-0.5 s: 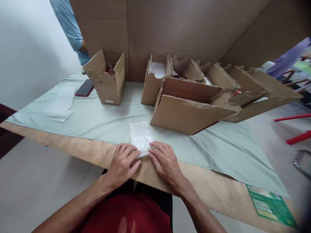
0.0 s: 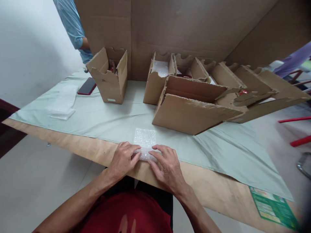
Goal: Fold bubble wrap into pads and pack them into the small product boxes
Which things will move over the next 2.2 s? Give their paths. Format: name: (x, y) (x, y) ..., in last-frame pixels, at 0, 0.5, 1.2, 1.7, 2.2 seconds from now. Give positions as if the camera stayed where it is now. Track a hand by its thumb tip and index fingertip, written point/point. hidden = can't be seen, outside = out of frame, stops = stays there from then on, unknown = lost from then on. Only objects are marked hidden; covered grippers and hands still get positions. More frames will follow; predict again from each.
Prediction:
clear bubble wrap sheet: (145, 145) (144, 144) (144, 140) (146, 144) (145, 157)
left hand: (138, 151)/(141, 149) (136, 151)/(139, 152) (139, 142)/(140, 139) (133, 149)/(128, 135) (151, 158)/(151, 150)
right hand: (151, 157)/(148, 153) (151, 155)/(148, 152) (152, 152)/(146, 146) (155, 148)/(151, 145) (148, 161)/(148, 150)

